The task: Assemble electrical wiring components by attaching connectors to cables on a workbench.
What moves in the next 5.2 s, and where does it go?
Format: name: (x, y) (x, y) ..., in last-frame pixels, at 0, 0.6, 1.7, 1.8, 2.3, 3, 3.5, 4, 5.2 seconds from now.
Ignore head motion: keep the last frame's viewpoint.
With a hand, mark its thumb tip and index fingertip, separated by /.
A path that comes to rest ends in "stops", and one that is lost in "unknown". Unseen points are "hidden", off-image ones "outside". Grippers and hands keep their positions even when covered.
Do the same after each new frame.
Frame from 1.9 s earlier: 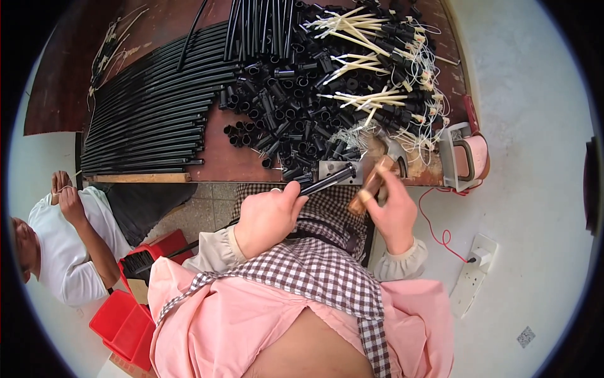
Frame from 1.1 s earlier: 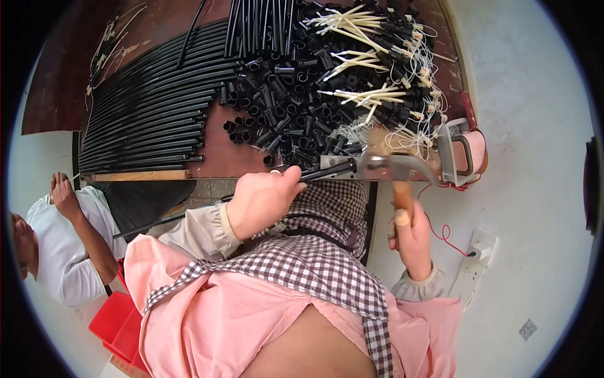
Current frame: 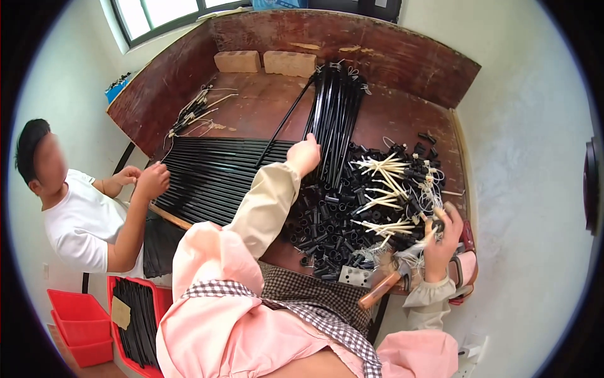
long black tube: hidden hidden hidden hidden (233, 176) (272, 202) (290, 219) (310, 234) (303, 288)
cream rod with black collar and cord: (425, 239) (286, 264) (302, 300) (296, 319) (296, 293) (396, 264) (428, 283) (435, 290) (350, 282)
left hand: (319, 146)/(310, 144) (347, 295)/(361, 266) (309, 318)/(314, 312) (303, 335)/(309, 330) (278, 190)/(279, 179) (286, 213)/(302, 200) (310, 235)/(330, 223) (327, 249)/(350, 237) (314, 296)/(316, 287)
right hand: (430, 222)/(440, 210) (352, 293)/(346, 276) (318, 303)/(314, 287) (307, 329)/(301, 311) (329, 307)/(331, 295) (460, 294)/(459, 276) (489, 313)/(489, 294) (493, 318)/(492, 300) (346, 277)/(347, 270)

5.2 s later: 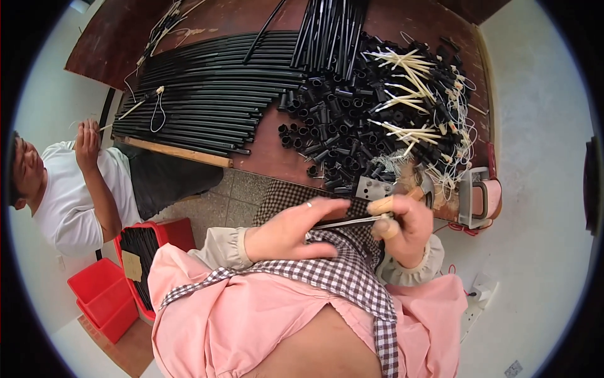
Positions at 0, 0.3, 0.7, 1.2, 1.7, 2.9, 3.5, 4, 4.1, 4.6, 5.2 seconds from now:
claw hammer with wooden handle: (415, 194) (415, 194) (415, 194) (415, 194) (415, 194) (415, 194) (421, 219) (425, 209) (413, 206) stops
long black tube: (316, 227) (291, 205) (309, 198) (322, 206) (308, 187) (308, 193) (311, 184) (311, 184) (309, 183) (404, 181) outside
cream rod with black collar and cord: (381, 218) (351, 187) (372, 189) hidden hidden hidden hidden hidden hidden hidden hidden
short black plastic sleeve: hidden hidden (386, 187) (376, 199) (376, 181) (381, 186) (383, 182) (382, 181) (382, 181) (493, 134) hidden
left hand: (331, 234)/(332, 221) (300, 214)/(296, 205) (319, 207)/(310, 198) (327, 212)/(318, 207) (332, 193)/(320, 188) (344, 194)/(330, 191) (345, 190)/(332, 184) (342, 190)/(328, 186) (342, 190)/(330, 186) (311, 218)/(317, 213) (329, 36)/(318, 30)
right hand: (379, 214)/(380, 203) (376, 150)/(380, 143) (391, 188)/(377, 193) (404, 184)/(405, 183) (418, 165)/(418, 163) (400, 191)/(403, 176) (407, 244)/(419, 225) (422, 221)/(417, 213) (414, 213)/(408, 206) (466, 170)/(458, 143) (477, 102)/(479, 96)

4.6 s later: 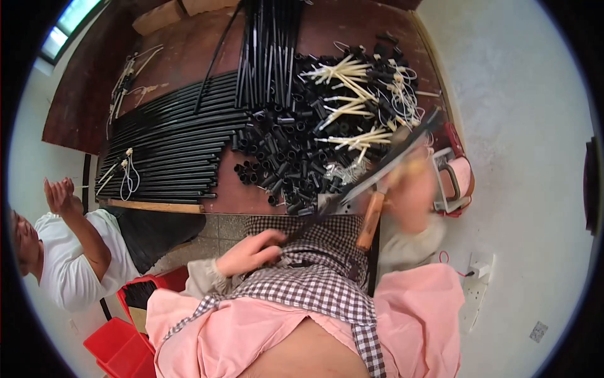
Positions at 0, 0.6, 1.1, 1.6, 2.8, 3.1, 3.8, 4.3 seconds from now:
long black tube: (347, 197) (245, 28) hidden hidden hidden hidden hidden hidden
long black tube: hidden hidden hidden hidden (197, 150) (209, 168) (216, 174) (227, 175)
cream rod with black collar and cord: hidden (400, 85) (318, 165) (279, 230) (368, 171) (381, 193) (414, 208) (414, 214)
left hand: (276, 247)/(282, 241) (255, 79)/(245, 75) (301, 125)/(316, 124) (292, 242)/(288, 214) (216, 149)/(219, 134) (236, 172)/(243, 155) (255, 185)/(269, 165) (255, 186)/(275, 164)
right hand: (404, 170)/(392, 145) (407, 96)/(409, 89) (310, 222)/(305, 219) (308, 221)/(298, 206) (446, 226)/(455, 206) (463, 239)/(470, 214) (487, 261)/(489, 238) (478, 261)/(484, 240)

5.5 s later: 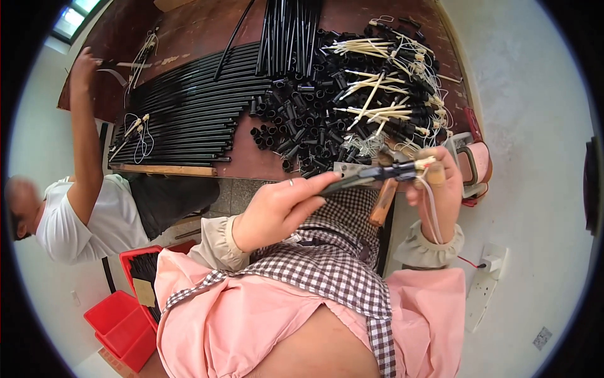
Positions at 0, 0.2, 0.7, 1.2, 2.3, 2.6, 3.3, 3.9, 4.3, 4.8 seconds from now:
long black tube: (297, 198) (280, 190) (273, 205) (252, 204) (276, 209) (278, 210) (283, 214) (287, 214) (306, 212) (287, 204)
cream rod with black collar and cord: (396, 171) (377, 165) (366, 175) (325, 201) (328, 194) (329, 194) (331, 200) (343, 208) (362, 213) (338, 183)
left hand: (313, 206)/(335, 176) (308, 195)/(322, 159) (310, 205)/(327, 169) (302, 210)/(316, 186) (309, 208)/(325, 180) (308, 211)/(325, 185) (312, 214)/(327, 185) (323, 221)/(338, 204) (324, 231)/(336, 207) (294, 209)/(287, 207)
right hand: (436, 164)/(422, 161) (407, 155)/(396, 153) (393, 167)/(386, 161) (333, 202)/(333, 182) (327, 206)/(330, 205) (336, 221)/(336, 213) (334, 225)/(333, 219) (359, 206)/(360, 183) (353, 219)/(350, 204) (356, 132)/(361, 125)

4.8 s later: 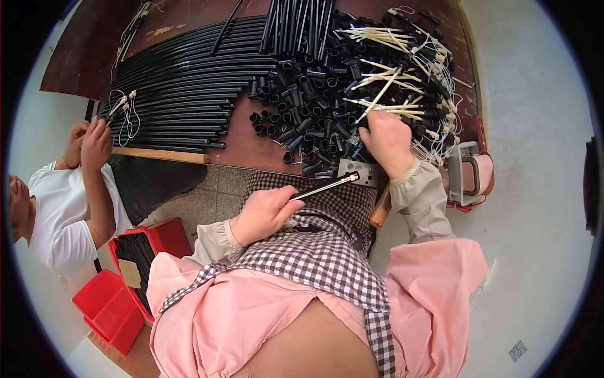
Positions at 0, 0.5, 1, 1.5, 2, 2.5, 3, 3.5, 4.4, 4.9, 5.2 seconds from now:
claw hammer with wooden handle: (382, 206) (382, 206) (382, 206) (382, 206) (382, 206) (382, 206) (382, 206) (408, 182) (406, 186) (422, 187) (425, 187)
long black tube: (293, 198) (303, 190) (311, 191) (325, 209) (301, 182) (290, 175) (297, 173) (306, 173) (291, 166) stops
cream rod with black collar and cord: (347, 179) (366, 180) (373, 183) hidden hidden hidden hidden hidden hidden hidden hidden
short black plastic sleeve: hidden (385, 180) (392, 174) (384, 206) (357, 167) (363, 160) (368, 160) (365, 160) (364, 152) (367, 156) (371, 148)
left hand: (300, 205)/(293, 201) (309, 198)/(308, 184) (317, 197)/(314, 183) (338, 217)/(325, 210) (311, 186)/(295, 185) (325, 175)/(310, 173) (332, 175)/(314, 175) (327, 171)/(310, 171) (328, 167)/(311, 162) (327, 170)/(309, 166) (331, 163)/(313, 159)
right hand: (366, 124)/(372, 117) (394, 159)/(376, 164) (394, 152)/(374, 168) (392, 155)/(372, 160) (386, 134)/(388, 132) (377, 156)/(377, 153) (381, 162)/(380, 154) (392, 192)/(413, 174) (405, 201)/(398, 200) (416, 196)/(408, 192) (410, 206)/(420, 182)

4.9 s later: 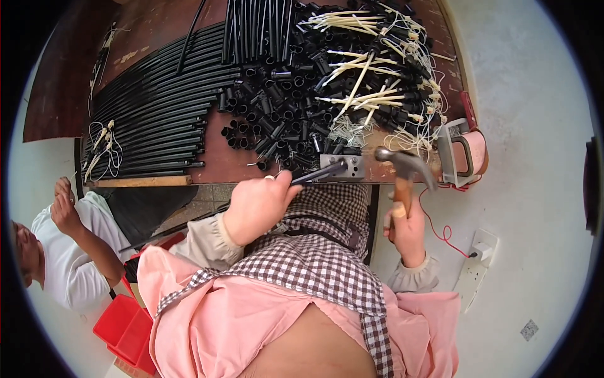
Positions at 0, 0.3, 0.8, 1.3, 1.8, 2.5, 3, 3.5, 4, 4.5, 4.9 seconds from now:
claw hammer with wooden handle: (403, 189) (401, 196) (389, 184) (402, 173) stops
long black tube: (262, 194) (261, 189) (271, 206) (259, 197) (294, 223) outside hidden hidden hidden hidden hidden
long black tube: hidden hidden hidden hidden hidden hidden hidden hidden (132, 208) (147, 214) (185, 226)
cream rod with black collar and cord: hidden hidden hidden hidden hidden (384, 106) (290, 201) (284, 277) (303, 252) (339, 211) (385, 221)
short black plastic sleeve: (337, 167) (340, 159) (332, 185) (294, 166) (340, 170) hidden hidden hidden hidden hidden hidden
left hand: (297, 189)/(278, 188) (300, 182)/(281, 181) (280, 210)/(273, 216) (262, 202)/(264, 213) (285, 230)/(283, 188) (239, 23)/(225, 17) (292, 211)/(306, 186) (278, 258)/(290, 247) (150, 195)/(145, 188) (177, 213)/(163, 203) (215, 239)/(219, 213)
right hand: (396, 201)/(389, 196) (386, 220)/(395, 192) (389, 176)/(410, 157) (340, 190)/(336, 156) (311, 249)/(285, 218) (372, 85)/(371, 85) (392, 151)/(370, 150) (304, 285)/(290, 265) (389, 252)/(391, 222) (456, 226)/(459, 199) (483, 264)/(483, 234)

